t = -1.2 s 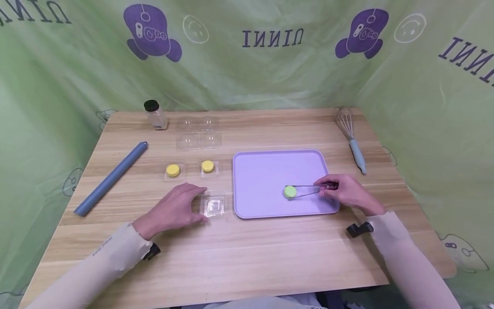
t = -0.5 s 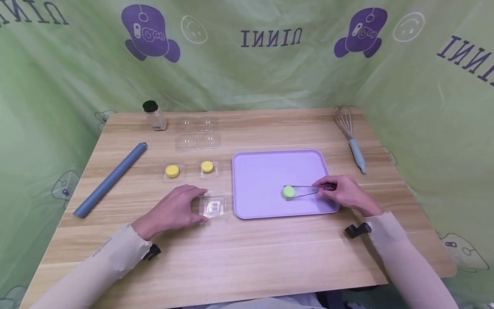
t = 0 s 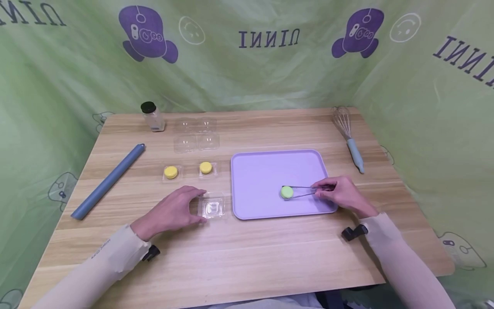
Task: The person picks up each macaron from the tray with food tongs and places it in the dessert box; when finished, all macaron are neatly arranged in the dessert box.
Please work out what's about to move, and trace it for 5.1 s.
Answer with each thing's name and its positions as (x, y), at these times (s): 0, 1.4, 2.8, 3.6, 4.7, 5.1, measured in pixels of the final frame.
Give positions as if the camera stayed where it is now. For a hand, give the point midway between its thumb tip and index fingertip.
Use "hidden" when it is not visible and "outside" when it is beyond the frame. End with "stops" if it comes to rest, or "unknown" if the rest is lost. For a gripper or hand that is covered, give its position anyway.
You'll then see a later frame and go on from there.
metal food tongs: (306, 190) (294, 142) (229, 196) (226, 197) (228, 196) (230, 195)
green macaron: (286, 192) (266, 143) (211, 207) stops
right hand: (316, 193) (300, 147) (235, 197) (233, 198) (234, 197) (235, 195)

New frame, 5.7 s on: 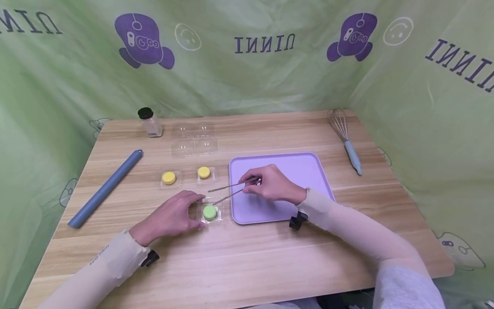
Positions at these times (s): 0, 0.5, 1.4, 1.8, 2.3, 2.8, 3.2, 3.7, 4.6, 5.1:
metal food tongs: (234, 188) (261, 163) (290, 169) (290, 169) (289, 172) (289, 172) (289, 173) (291, 176) stops
left hand: (203, 213) (203, 213) (203, 212) (203, 212) (203, 213) (203, 213) (203, 213) (203, 212) (168, 128) (171, 121)
right hand: (241, 188) (267, 166) (297, 170) (296, 173) (295, 175) (296, 175) (296, 174) (300, 160) (243, 102) (199, 99)

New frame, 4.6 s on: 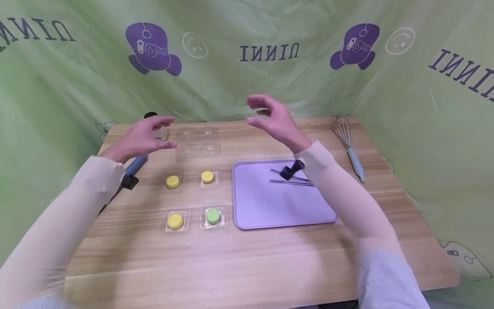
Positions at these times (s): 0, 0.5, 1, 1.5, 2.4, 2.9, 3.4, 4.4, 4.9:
clear plastic dome lid: (188, 136) (188, 136) (188, 136) (188, 136) (188, 134) (188, 132) (188, 127) (174, 164) (170, 179)
left hand: (175, 132) (177, 126) (183, 129) (182, 134) (185, 135) (185, 132) (185, 124) (166, 163) (162, 178)
right hand: (248, 108) (205, 104) (194, 125) (192, 132) (194, 135) (192, 131) (194, 124) (178, 163) (174, 180)

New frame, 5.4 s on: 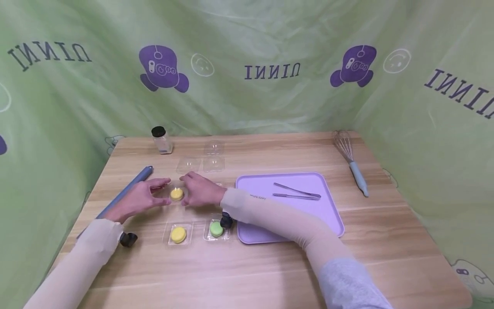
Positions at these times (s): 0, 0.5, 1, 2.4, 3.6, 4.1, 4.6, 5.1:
left hand: (169, 191) (170, 192) (170, 193) (172, 194) (179, 166) (194, 136) (202, 131) (202, 140)
right hand: (179, 191) (181, 193) (180, 194) (182, 189) (185, 168) (205, 137) (220, 129) (223, 141)

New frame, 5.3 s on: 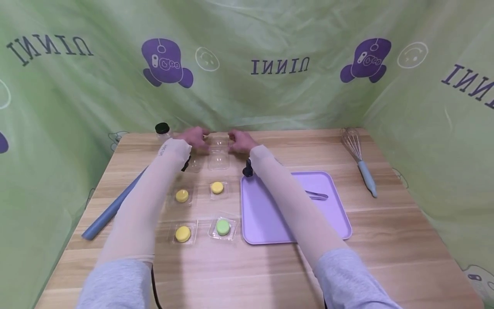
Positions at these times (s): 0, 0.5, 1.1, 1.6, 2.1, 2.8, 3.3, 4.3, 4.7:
clear plastic dome lid: (218, 144) (219, 145) (220, 144) (220, 140) (221, 134) (214, 134) (216, 149) (216, 183) (216, 185)
left hand: (209, 141) (212, 143) (214, 143) (215, 138) (214, 130) (206, 132) (208, 148) (210, 182) (210, 184)
right hand: (227, 141) (226, 142) (224, 142) (224, 139) (226, 132) (220, 133) (222, 149) (224, 182) (224, 184)

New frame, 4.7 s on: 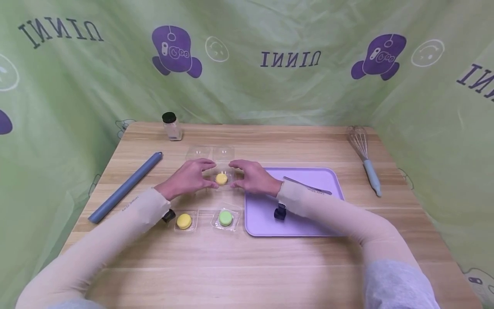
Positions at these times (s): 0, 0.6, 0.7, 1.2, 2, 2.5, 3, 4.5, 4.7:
left hand: (216, 176) (216, 180) (216, 180) (216, 181) (206, 168) (187, 148) (191, 140) (194, 150) (194, 150)
right hand: (229, 176) (229, 179) (229, 179) (229, 179) (227, 178) (226, 152) (208, 134) (206, 152) (206, 151)

